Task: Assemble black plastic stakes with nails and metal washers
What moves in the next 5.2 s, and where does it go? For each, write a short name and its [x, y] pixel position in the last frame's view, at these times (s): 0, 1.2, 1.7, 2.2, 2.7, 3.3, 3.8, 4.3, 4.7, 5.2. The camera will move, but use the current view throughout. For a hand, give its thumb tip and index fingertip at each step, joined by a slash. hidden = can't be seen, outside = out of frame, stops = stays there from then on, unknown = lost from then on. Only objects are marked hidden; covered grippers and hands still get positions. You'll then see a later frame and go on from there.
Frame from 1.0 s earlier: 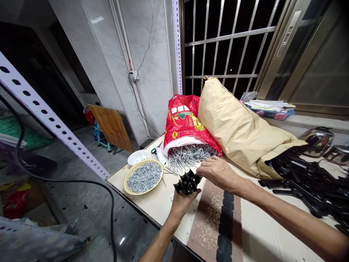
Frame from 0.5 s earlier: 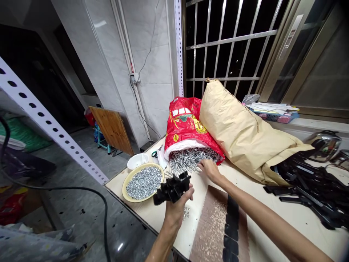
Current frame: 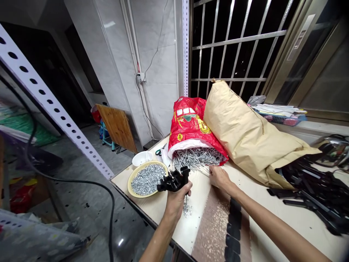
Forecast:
bundle of black plastic stakes: [174, 181] [193, 181] [196, 179] [199, 182] [200, 183] [184, 182] [184, 177] [184, 175] [192, 176] [194, 175]
long metal nail: hidden hidden [239, 183] [234, 173] [209, 168] hidden hidden hidden hidden hidden
left hand: [192, 184]/[189, 180] [208, 188]/[203, 182] [212, 191]/[205, 188] [216, 194]/[209, 190] [213, 196]/[209, 190] [196, 189]/[191, 188] [197, 185]/[190, 184] [192, 184]/[187, 184] [198, 186]/[196, 181] [205, 185]/[199, 185]

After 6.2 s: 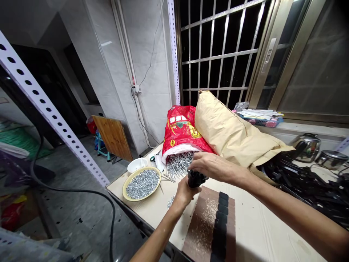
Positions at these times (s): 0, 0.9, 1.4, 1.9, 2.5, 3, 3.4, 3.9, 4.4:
bundle of black plastic stakes: [196, 178] [201, 164] [198, 162] [196, 163] [203, 166] [199, 164] [191, 160] [193, 164] [187, 159]
small bunch of black plastic stakes: hidden hidden hidden hidden hidden hidden [219, 160] [227, 173] [226, 177]
left hand: [200, 190]/[197, 185] [202, 173]/[200, 165] [205, 168]/[203, 167] [200, 161]/[201, 162] [207, 164]/[207, 165] [205, 162]/[206, 161] [203, 162]/[200, 162] [204, 165]/[201, 163] [198, 161]/[196, 165]
right hand: [195, 167]/[189, 168] [198, 166]/[198, 162] [199, 162]/[200, 159] [202, 166]/[201, 160] [203, 163]/[201, 165] unknown

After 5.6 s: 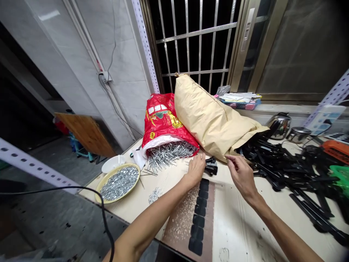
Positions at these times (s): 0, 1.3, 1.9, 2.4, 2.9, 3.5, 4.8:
black plastic stake with nail: hidden [211, 212] [197, 200] [195, 198] [198, 199] [201, 199] [206, 195]
small metal washer: hidden hidden [166, 194] [169, 188] [173, 188] [176, 187] [180, 188]
left hand: [201, 164]/[206, 155] [166, 201]/[167, 206] [168, 192]/[168, 194] [170, 188]/[168, 188] [173, 186]/[173, 187] [176, 188]/[177, 185] [181, 186]/[181, 190]
right hand: [229, 161]/[225, 157] [214, 218]/[201, 208] [190, 201]/[182, 195] [183, 197]/[175, 189] [186, 195]/[178, 188] [186, 195]/[180, 189] [188, 190]/[189, 192]

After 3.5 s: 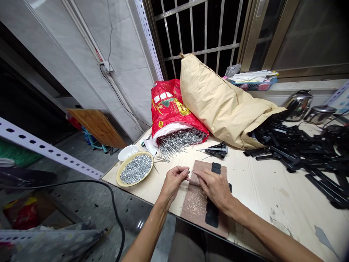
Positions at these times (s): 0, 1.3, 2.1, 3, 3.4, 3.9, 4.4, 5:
black plastic stake with nail: [214, 180] [219, 177] [219, 178] [222, 175] [223, 174] [223, 177] [224, 175] [223, 178]
small metal washer: [189, 171] [193, 172] [195, 171] stops
left hand: [189, 171]/[189, 169] [194, 170]/[194, 173] [195, 170]/[195, 170] [197, 171]/[195, 173] [198, 172]/[196, 174] [198, 171]/[197, 175] [199, 172]/[197, 175] [198, 170]/[198, 172]
right hand: [199, 178]/[193, 173] [201, 173]/[201, 175] [201, 172]/[201, 174] [204, 172]/[205, 174] stops

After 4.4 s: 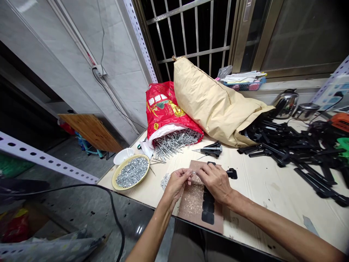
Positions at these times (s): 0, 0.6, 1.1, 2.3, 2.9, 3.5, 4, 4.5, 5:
black plastic stake with nail: [218, 173] [217, 177] [218, 175] [213, 180] [214, 179] [218, 180] [218, 178] [218, 180] [217, 182]
small metal washer: [193, 172] [192, 170] [186, 172] [179, 173] [190, 171] [193, 170] stops
left hand: [194, 171]/[192, 175] [192, 169]/[193, 172] [187, 171]/[186, 173] [179, 172]/[179, 174] [190, 170]/[189, 171] [194, 171]/[193, 169] [194, 171]/[194, 171] [195, 171]/[195, 172] [195, 172]/[195, 174]
right hand: [200, 173]/[200, 176] [199, 172]/[201, 174] [200, 173]/[201, 175] [197, 176]/[193, 175] [198, 174]/[194, 173] [200, 174]/[199, 173] [200, 173]/[201, 176] [200, 174]/[199, 174] [201, 175]/[199, 177]

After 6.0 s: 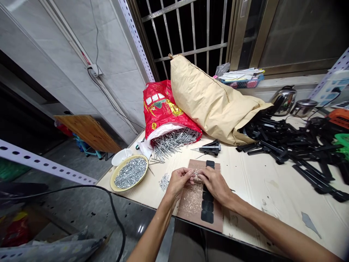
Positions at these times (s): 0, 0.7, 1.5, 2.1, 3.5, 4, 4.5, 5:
black plastic stake with nail: [216, 183] [221, 181] [221, 181] [222, 181] [221, 181] [223, 177] [222, 180] [219, 182]
right hand: [200, 175]/[198, 178] [206, 174]/[203, 175] [205, 173]/[203, 173] [206, 173]/[203, 174] [204, 175]/[203, 175] [206, 175]/[204, 176] [204, 175]/[205, 176] [203, 174]/[205, 179]

